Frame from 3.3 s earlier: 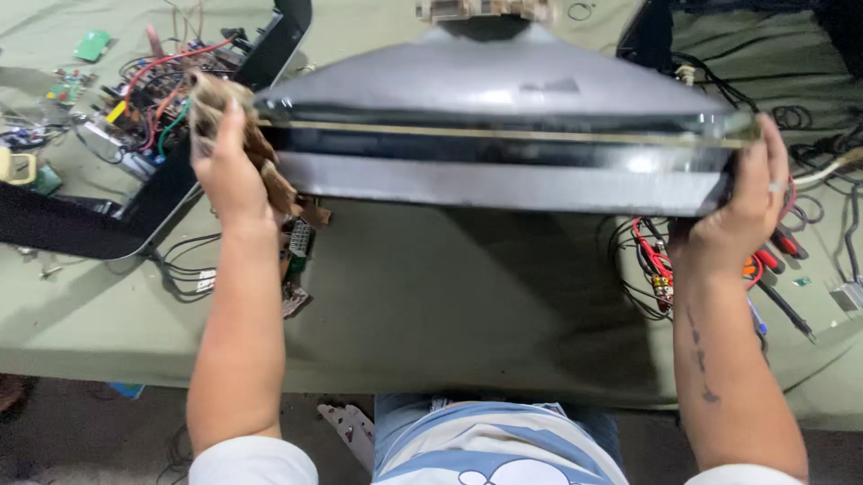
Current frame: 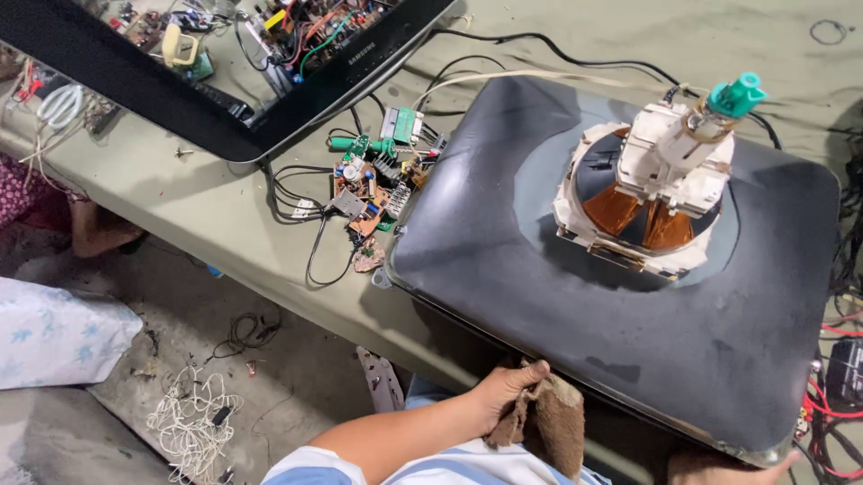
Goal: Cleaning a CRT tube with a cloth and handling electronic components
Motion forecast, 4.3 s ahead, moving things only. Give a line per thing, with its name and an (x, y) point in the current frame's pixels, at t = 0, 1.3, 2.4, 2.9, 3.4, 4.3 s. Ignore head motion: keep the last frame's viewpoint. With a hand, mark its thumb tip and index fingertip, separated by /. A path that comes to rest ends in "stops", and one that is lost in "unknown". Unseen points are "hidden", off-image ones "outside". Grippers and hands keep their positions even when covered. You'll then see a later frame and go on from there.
gray CRT picture tube: (614, 276) (613, 260) (614, 253) stops
brown cleaning cloth: (546, 420) (566, 419) (564, 427) (543, 404) (691, 406) (758, 161)
left hand: (547, 367)/(547, 384) (563, 374)/(565, 394) (547, 439)/(559, 441) (537, 413)/(538, 409) (587, 419)/(602, 368) (519, 234)/(508, 202)
right hand: (795, 458)/(761, 414) (777, 452)/(775, 425) (738, 454)/(715, 453) (703, 480)/outside (751, 452)/(780, 429) (771, 173)/(771, 151)

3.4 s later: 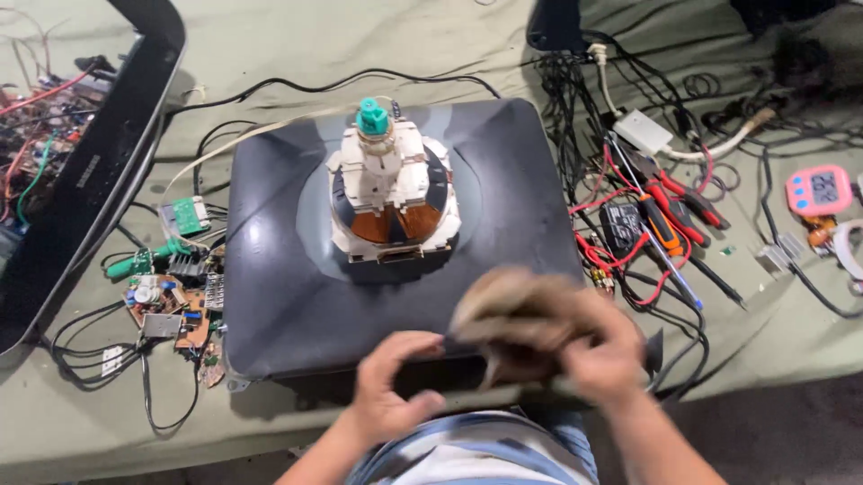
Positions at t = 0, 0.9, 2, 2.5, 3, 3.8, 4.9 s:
brown cleaning cloth: (519, 323) (474, 117) (505, 141) (512, 143) (509, 129) (491, 103) (590, 81)
left hand: (434, 395)/(433, 342) (323, 269)/(300, 246) unknown
right hand: (567, 330)/(572, 303) (484, 122)/(479, 105) (513, 129)/(523, 88) (511, 138)/(523, 102) (513, 134)/(518, 108) (487, 96)/(505, 66) (635, 129)/(642, 73)

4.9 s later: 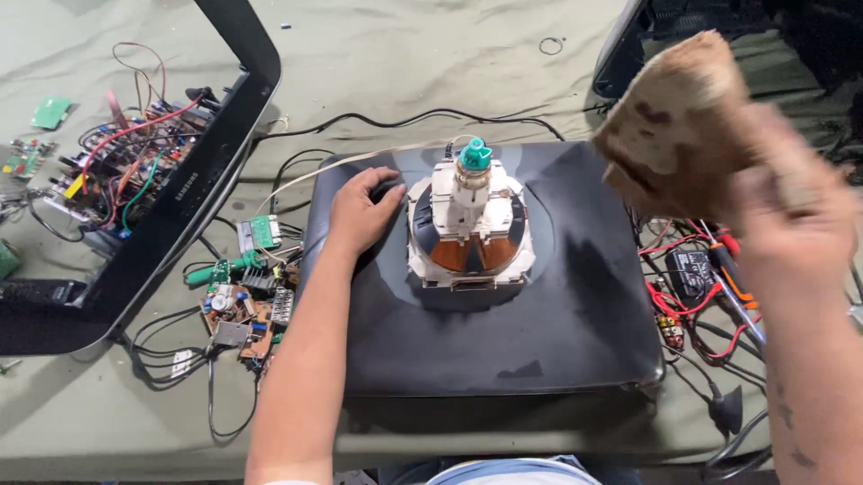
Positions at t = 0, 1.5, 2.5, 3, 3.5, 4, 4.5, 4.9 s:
brown cleaning cloth: (681, 135) (563, 208) (532, 160) (594, 225) (573, 288) (557, 171) (595, 264) (561, 198)
left hand: (400, 189)/(397, 176) (421, 157)/(399, 148) (419, 161)/(397, 150) stops
right hand: (729, 184)/(739, 131) (561, 202)/(568, 168) (523, 144)/(532, 132) (592, 216)/(604, 188) (550, 302)/(552, 246) (543, 163)/(549, 140) (584, 271)/(592, 216) (547, 198)/(550, 159)

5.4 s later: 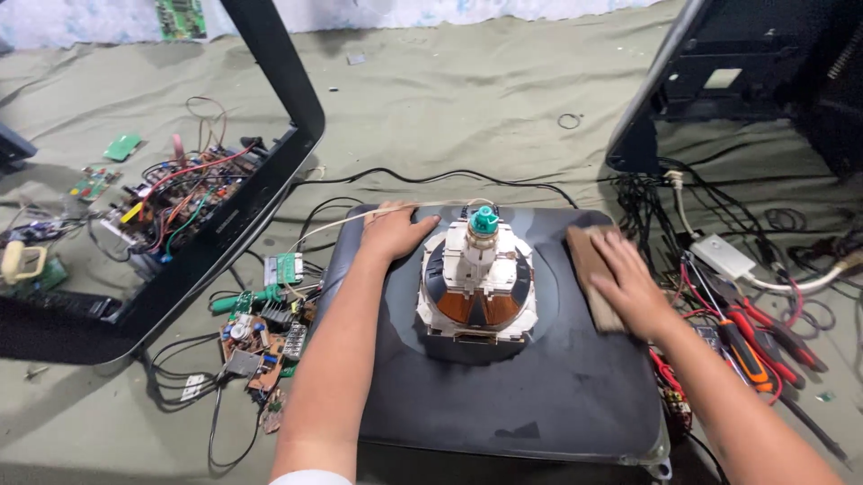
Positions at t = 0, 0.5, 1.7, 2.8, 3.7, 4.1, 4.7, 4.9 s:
brown cleaning cloth: (596, 276) (609, 376) (577, 385) (593, 262) (566, 365) (554, 295) (584, 261) (585, 256)
left hand: (436, 217)/(417, 206) (439, 215)/(419, 206) (435, 218)/(417, 206) (426, 206)/(416, 197) (425, 261)/(418, 243) (430, 284)/(412, 261) (417, 279)/(412, 256) (419, 279)/(414, 256)
right hand: (591, 276)/(593, 237) (594, 400)/(600, 335) (542, 425)/(565, 353) (586, 261)/(599, 234) (503, 377)/(538, 320) (526, 304)/(543, 264) (574, 250)/(583, 220) (578, 252)/(590, 223)

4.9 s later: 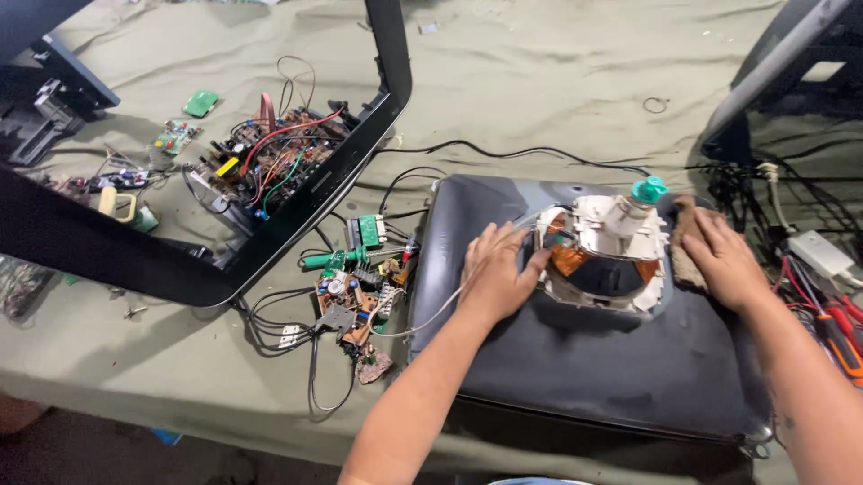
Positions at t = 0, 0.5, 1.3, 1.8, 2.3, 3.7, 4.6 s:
gray CRT picture tube: (589, 303) (589, 303) (589, 303) (589, 303) (589, 303) (587, 303) (577, 275)
brown cleaning cloth: (690, 245) (707, 347) (692, 266) (696, 243) (685, 314) (597, 252) (593, 248)
white and copper deflection yoke: (603, 256) (607, 253) (622, 248) (660, 246) (619, 253) (616, 103) (370, 210)
left hand: (546, 253)/(528, 231) (545, 276)/(529, 238) (608, 273)/(550, 212) (635, 244)/(608, 191) (651, 236)/(606, 218) (564, 68)/(529, 49) (370, 179)/(342, 185)
right hand: (686, 241)/(696, 212) (694, 353)/(720, 305) (672, 272)/(681, 229) (686, 243)/(694, 212) (658, 338)/(670, 285) (582, 259)/(580, 232) (586, 244)/(585, 222)

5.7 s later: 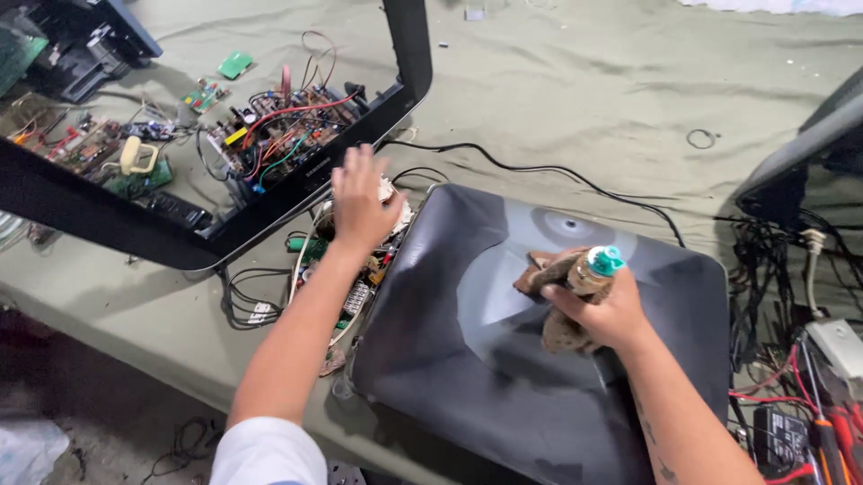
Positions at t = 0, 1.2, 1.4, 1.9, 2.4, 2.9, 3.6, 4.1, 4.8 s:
brown cleaning cloth: (556, 299) (633, 359) (639, 320) (644, 288) (614, 366) (603, 329) (632, 332) (554, 421) (441, 278)
left hand: (409, 197)/(388, 162) (622, 288)/(591, 284) (620, 289)/(609, 278) (618, 294)/(594, 277) (541, 307)/(538, 251) (586, 388)/(536, 291) (582, 398)/(541, 322) outside (413, 275)/(408, 254)
right hand: (543, 290)/(553, 270) (567, 375)/(614, 289) (600, 281)/(604, 243) (627, 263)/(656, 244) (563, 360)/(612, 292) (559, 325)/(542, 285) (547, 306)/(583, 270) (495, 472)/(493, 403) (590, 407)/(601, 377)

